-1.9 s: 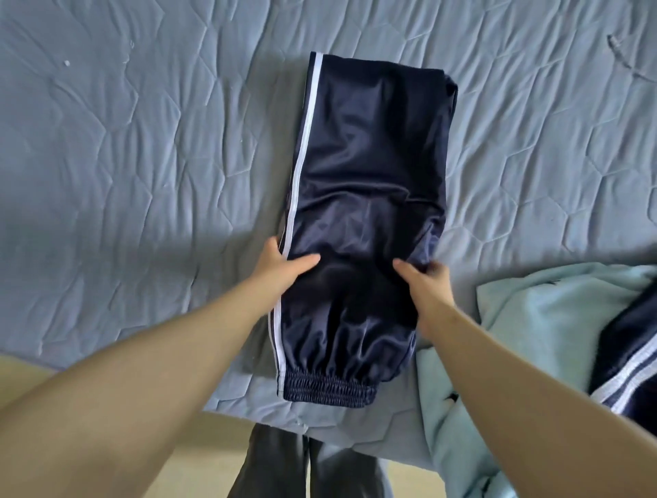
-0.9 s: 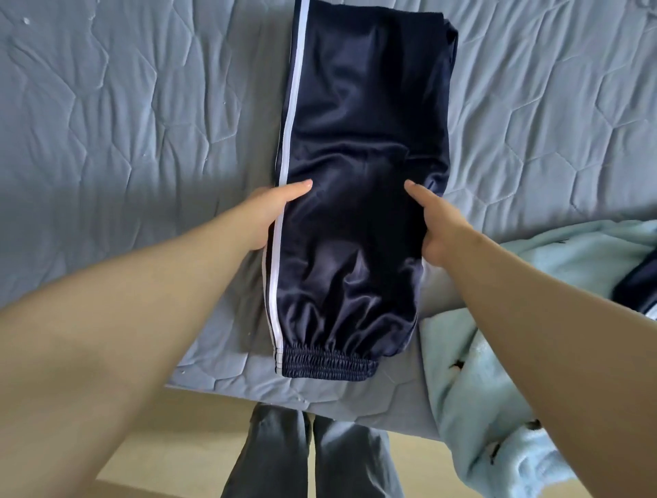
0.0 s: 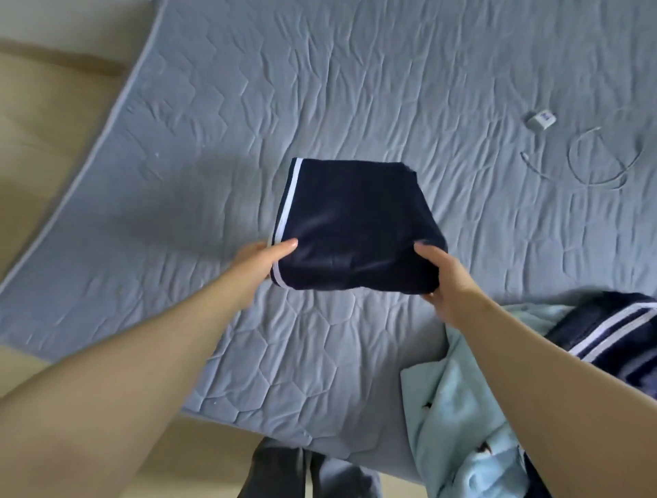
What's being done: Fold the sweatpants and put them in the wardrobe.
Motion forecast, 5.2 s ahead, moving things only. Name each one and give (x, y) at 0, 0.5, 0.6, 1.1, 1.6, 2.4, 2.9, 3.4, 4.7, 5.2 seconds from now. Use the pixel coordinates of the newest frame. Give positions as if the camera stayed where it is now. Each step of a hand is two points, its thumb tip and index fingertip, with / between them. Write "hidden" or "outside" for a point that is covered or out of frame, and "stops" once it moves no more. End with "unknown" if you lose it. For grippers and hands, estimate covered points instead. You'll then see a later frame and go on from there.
shiny navy sweatpants with white stripes: (357, 226) (344, 332) (345, 329) (349, 315) (332, 309) hidden hidden hidden hidden hidden
left hand: (296, 243)/(296, 250) (308, 323)/(302, 323) (307, 310)/(301, 304) (319, 301)/(300, 297) (299, 298)/(297, 297) unknown
right hand: (410, 245)/(411, 247) (370, 340)/(377, 340) (373, 331)/(378, 325) (375, 317)/(383, 324) (354, 316)/(356, 319) unknown

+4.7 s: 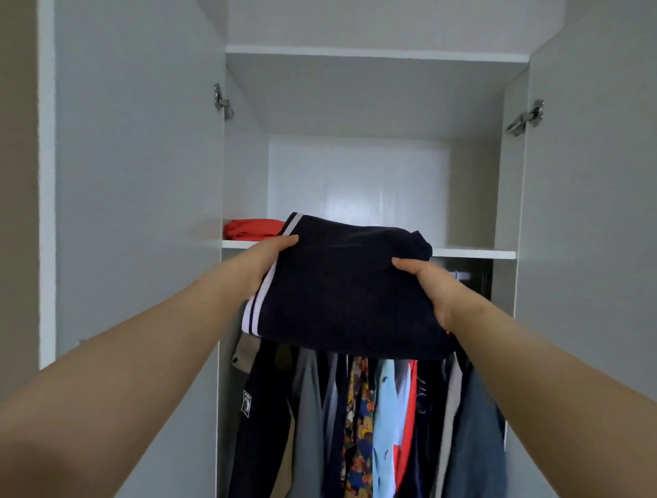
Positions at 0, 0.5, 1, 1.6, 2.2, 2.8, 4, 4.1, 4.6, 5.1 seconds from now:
shiny navy sweatpants with white stripes: (347, 287) (343, 215) (331, 208) (330, 228) (330, 237) (324, 237) (323, 231) (322, 231) (322, 231) hidden
left hand: (301, 240)/(305, 254) (308, 184)/(312, 194) (302, 186)/(306, 195) (309, 209)/(307, 201) (311, 220)/(309, 221) (308, 228)/(304, 232) (307, 235)/(309, 232) (311, 248)/(311, 237) (338, 346)/(342, 343) outside
right hand: (387, 260)/(383, 268) (368, 198)/(366, 205) (349, 197)/(350, 198) (346, 218)/(346, 217) (344, 223)/(345, 213) (330, 232)/(335, 235) (345, 239)/(347, 235) (338, 254)/(344, 239) (363, 365)/(375, 354) outside

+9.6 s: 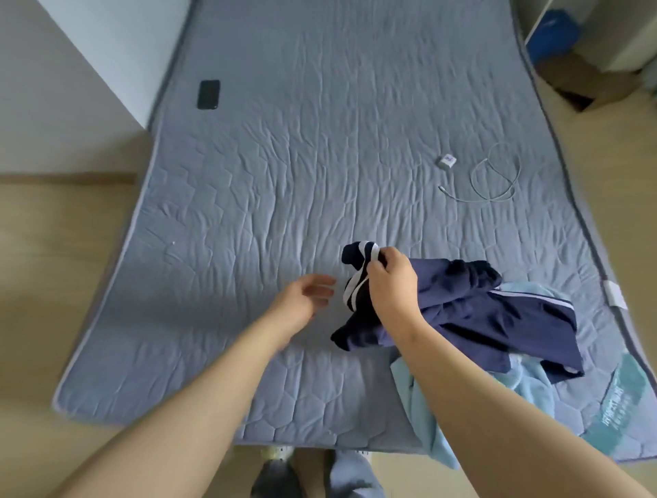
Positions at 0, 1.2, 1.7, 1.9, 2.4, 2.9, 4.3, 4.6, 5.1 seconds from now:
matte navy sweatpants with white stripes: (462, 308) (254, 234) (91, 173) (89, 149) (139, 206) (190, 213) (97, 125) outside hidden
left hand: (310, 303)/(336, 285) (88, 121)/(134, 140) unknown
right hand: (377, 253)/(366, 269) (169, 43)/outside outside outside unknown

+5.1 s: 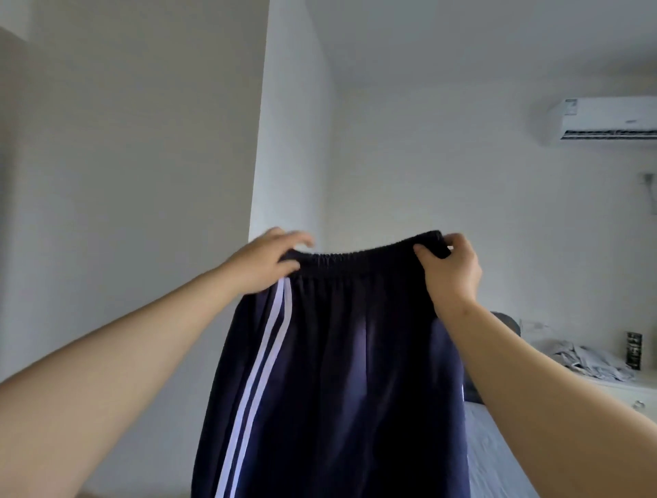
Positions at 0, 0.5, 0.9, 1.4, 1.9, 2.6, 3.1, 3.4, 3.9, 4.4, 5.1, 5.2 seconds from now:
matte navy sweatpants with white stripes: (344, 380) (341, 422) (330, 424) (324, 455) (339, 466) (347, 465) (359, 453) (361, 461) (346, 453) (338, 471) (346, 495) outside
left hand: (297, 261)/(312, 245) (277, 311)/(283, 306) (278, 295)/(282, 296) (273, 360)/(278, 351) (332, 353)/(330, 339) (331, 340)/(330, 324) (328, 337)/(346, 323) (327, 344)/(341, 337) (322, 336)/(334, 318) (341, 354)/(323, 337) (323, 407)/(327, 391) (313, 407)/(313, 392)
right hand: (422, 240)/(435, 242) (399, 288)/(411, 289) (401, 311)/(403, 312) (406, 350)/(403, 346) (373, 343)/(381, 342) (369, 351)/(365, 343) (378, 318)/(400, 324) (393, 296)/(419, 337) (362, 367)/(373, 329) (360, 345)/(379, 345) (363, 383)/(365, 371) (366, 392)/(368, 383)

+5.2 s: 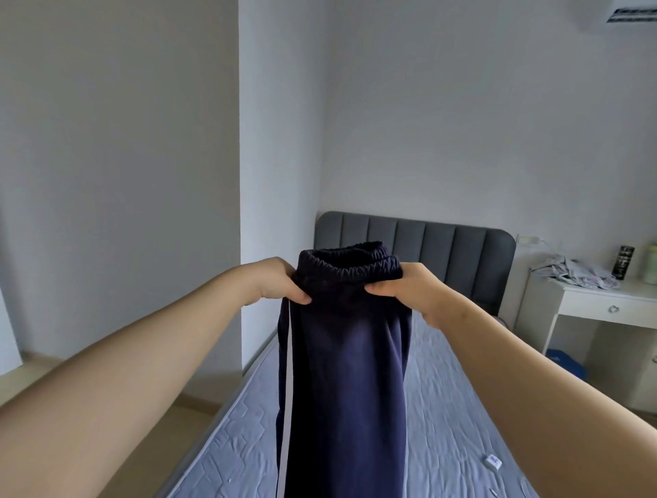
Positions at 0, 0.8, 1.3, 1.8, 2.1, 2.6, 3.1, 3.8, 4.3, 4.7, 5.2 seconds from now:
matte navy sweatpants with white stripes: (344, 375) (360, 284) (380, 332) outside outside outside outside outside outside outside outside
left hand: (310, 301)/(310, 289) (347, 183)/(344, 176) (352, 268)/(348, 260) outside outside (324, 474)/(319, 463) outside outside outside outside (311, 489)/(316, 492)
right hand: (362, 286)/(364, 279) (403, 195)/(401, 194) (417, 274)/(424, 279) outside outside (380, 477)/(380, 487) outside outside outside outside outside

